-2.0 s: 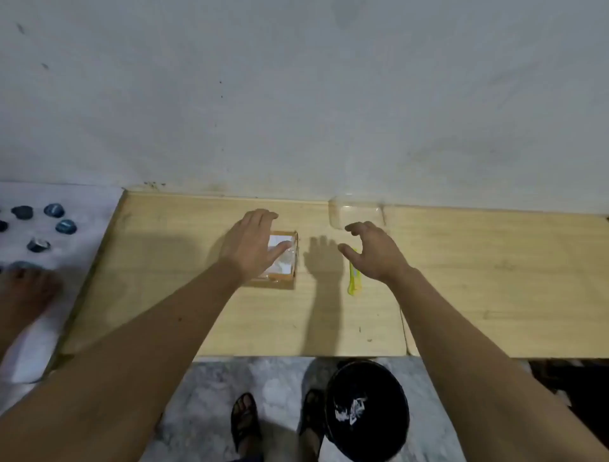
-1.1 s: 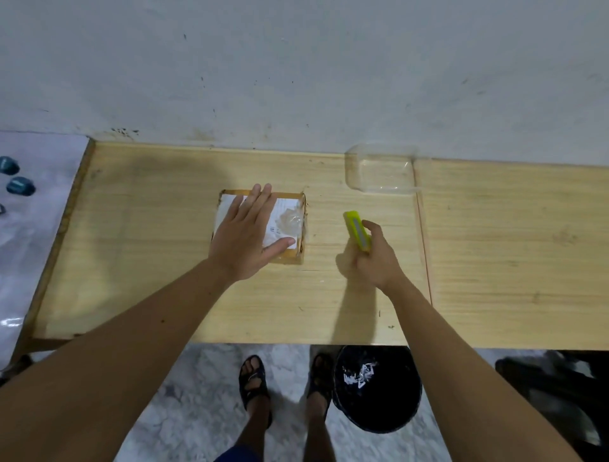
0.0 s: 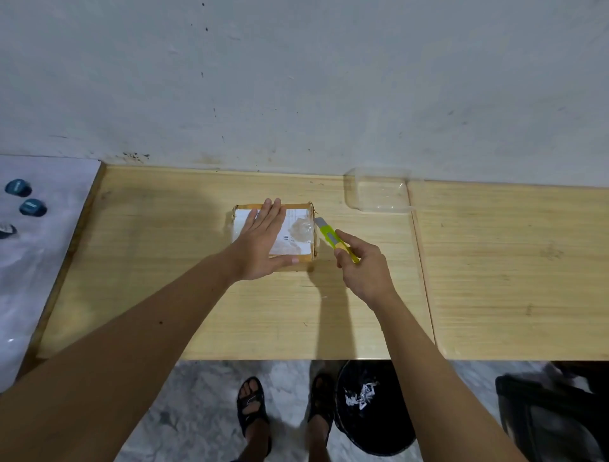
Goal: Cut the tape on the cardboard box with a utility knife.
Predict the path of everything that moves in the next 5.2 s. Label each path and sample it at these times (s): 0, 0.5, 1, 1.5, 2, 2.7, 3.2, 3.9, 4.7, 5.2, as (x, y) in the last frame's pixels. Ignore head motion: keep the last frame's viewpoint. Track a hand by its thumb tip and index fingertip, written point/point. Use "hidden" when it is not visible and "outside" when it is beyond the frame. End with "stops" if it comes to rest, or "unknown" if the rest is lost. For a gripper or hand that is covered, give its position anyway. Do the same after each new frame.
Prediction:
cardboard box with white label: (275, 233) (275, 233) (275, 235) (275, 235) (283, 233) (324, 240) (331, 240) (335, 235) (332, 236) (339, 235)
yellow-green utility knife: (337, 242) (334, 242) (334, 255) (337, 262) (356, 267) (366, 275) (365, 272) (369, 292) (366, 314) (393, 292)
left hand: (298, 257)/(281, 206) (300, 257)/(283, 207) (302, 257)/(282, 205) (300, 257)/(281, 205) (304, 239)/(282, 201) (325, 248)/(303, 214) (319, 278)/(308, 214) (332, 272)/(311, 211) (314, 254)/(313, 224) (327, 267)/(319, 224)
right hand: (339, 247)/(337, 229) (337, 246)/(336, 230) (337, 261)/(334, 243) (341, 267)/(337, 252) (360, 271)/(360, 255) (367, 279)/(368, 263) (366, 275)/(368, 260) (368, 296)/(369, 277) (363, 318)/(366, 299) (390, 296)/(393, 278)

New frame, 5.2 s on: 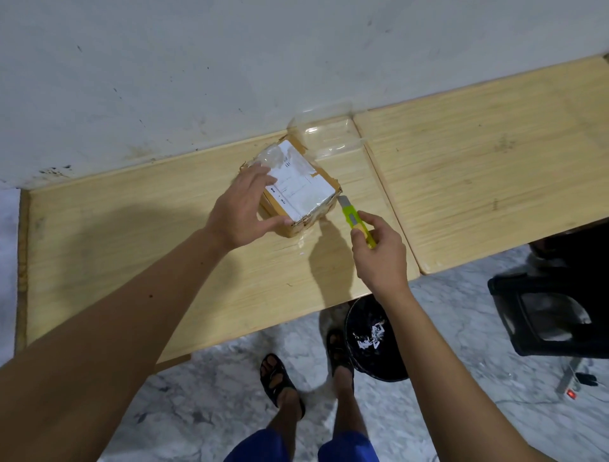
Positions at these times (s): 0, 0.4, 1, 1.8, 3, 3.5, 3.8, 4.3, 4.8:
cardboard box with white label: (292, 186) (293, 185) (292, 183) (293, 183) (295, 182) (293, 182) (292, 185) (290, 184) (253, 196)
yellow-green utility knife: (358, 224) (349, 225) (336, 226) (312, 269) (364, 216) (392, 180) (397, 173) (397, 168) (397, 168)
left hand: (290, 222)/(270, 182) (291, 217)/(268, 170) (292, 217)/(271, 169) (293, 218)/(274, 169) (304, 212)/(274, 165) (316, 213)/(273, 174) (311, 223)/(272, 175) (311, 222)/(273, 174) (230, 225)/(203, 193)
right hand: (358, 229)/(357, 212) (351, 233)/(353, 216) (336, 233)/(338, 220) (312, 274)/(311, 261) (353, 225)/(359, 203) (392, 183)/(398, 184) (396, 176)/(404, 176) (360, 163)/(359, 155) (297, 182)/(284, 152)

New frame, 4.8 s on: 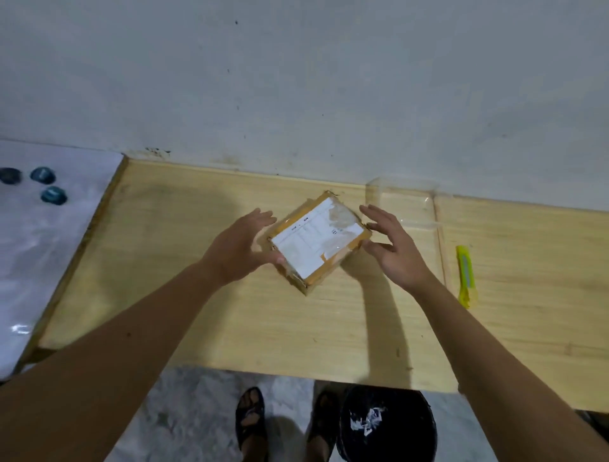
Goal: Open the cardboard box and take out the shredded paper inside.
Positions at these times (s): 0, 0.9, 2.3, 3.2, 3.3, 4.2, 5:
cardboard box with white label: (317, 241) (310, 229) (312, 217) (312, 218) (312, 217) (314, 211) (303, 208)
large bunch of shredded paper: hidden (307, 233) (307, 233) (294, 227) (294, 227) (307, 215) (385, 260)
left hand: (287, 262)/(272, 219) (288, 251)/(279, 201) (285, 254)/(271, 202) (284, 255)/(271, 204) (284, 255)/(270, 205) (283, 253)/(272, 205) (285, 247)/(265, 201)
right hand: (363, 244)/(362, 211) (337, 239)/(350, 211) (342, 170)/(359, 146) (306, 243)/(294, 217) (303, 243)/(295, 220) (330, 227)/(324, 207) (397, 289)/(396, 258)

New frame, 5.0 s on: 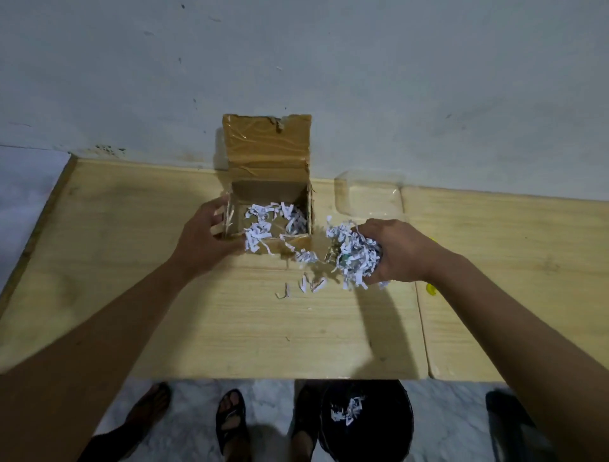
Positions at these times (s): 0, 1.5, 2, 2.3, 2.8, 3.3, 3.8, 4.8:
cardboard box with white label: (269, 205) (267, 205) (268, 197) (267, 196) (268, 203) (267, 199) (267, 202) (265, 193)
large bunch of shredded paper: (353, 253) (341, 274) stops
right hand: (366, 282)/(364, 251) (313, 257)/(311, 231) (251, 246)/(243, 217) (257, 237)/(257, 232) (327, 266)/(320, 256) (276, 224)/(274, 207) (295, 236)/(291, 230) (247, 208)/(258, 189)

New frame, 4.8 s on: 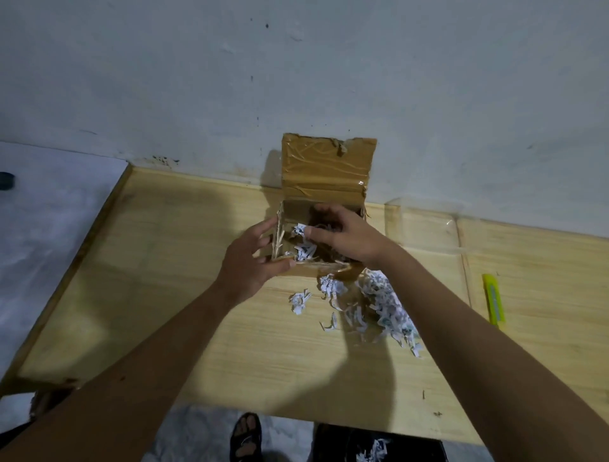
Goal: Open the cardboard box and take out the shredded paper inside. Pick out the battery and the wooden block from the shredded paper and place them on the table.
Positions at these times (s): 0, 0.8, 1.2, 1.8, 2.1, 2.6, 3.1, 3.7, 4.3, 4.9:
small clump of shredded paper: (305, 243) (291, 240) (293, 243) (294, 248) (300, 243) (342, 228) (431, 287) hidden hidden hidden
left hand: (295, 267)/(277, 219) (293, 264)/(274, 217) (293, 264)/(275, 217) (293, 265)/(275, 215) (293, 265)/(275, 215) (292, 267)/(279, 220) (284, 256)/(273, 210) (284, 249)/(261, 216) (402, 333)/(408, 286) (388, 314)/(386, 289)
right hand: (303, 232)/(312, 212) (299, 249)/(293, 227) (304, 260)/(283, 250) (296, 260)/(283, 256) (296, 255)/(290, 251) (340, 228)/(334, 222) (410, 288)/(407, 281) (401, 306)/(399, 287) (424, 296)/(414, 288) (405, 327)/(407, 289)

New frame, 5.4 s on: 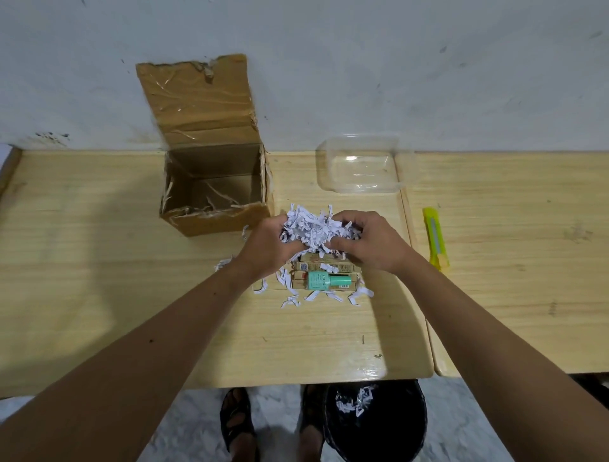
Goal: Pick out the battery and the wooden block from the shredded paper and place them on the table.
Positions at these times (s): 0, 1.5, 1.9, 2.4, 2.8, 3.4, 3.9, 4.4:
teal battery pack on brown backing: (326, 281) (329, 289) (340, 269) (398, 206) (384, 211) stops
wooden block: (322, 266) (322, 266) (322, 266) (322, 266) (322, 266) (327, 260) (349, 265) (391, 227)
left hand: (307, 247)/(300, 235) (302, 249)/(298, 238) (300, 250)/(298, 244) (305, 250)/(299, 244) (304, 248)/(301, 240) (302, 249)/(302, 241) (302, 251)/(299, 244) (300, 251)/(292, 247)
right hand: (330, 243)/(331, 231) (341, 295)/(338, 280) (355, 277)/(351, 260) (410, 214)/(411, 201) (396, 218)/(397, 203) (340, 272)/(340, 247) (365, 275)/(361, 251) (409, 240)/(409, 216)

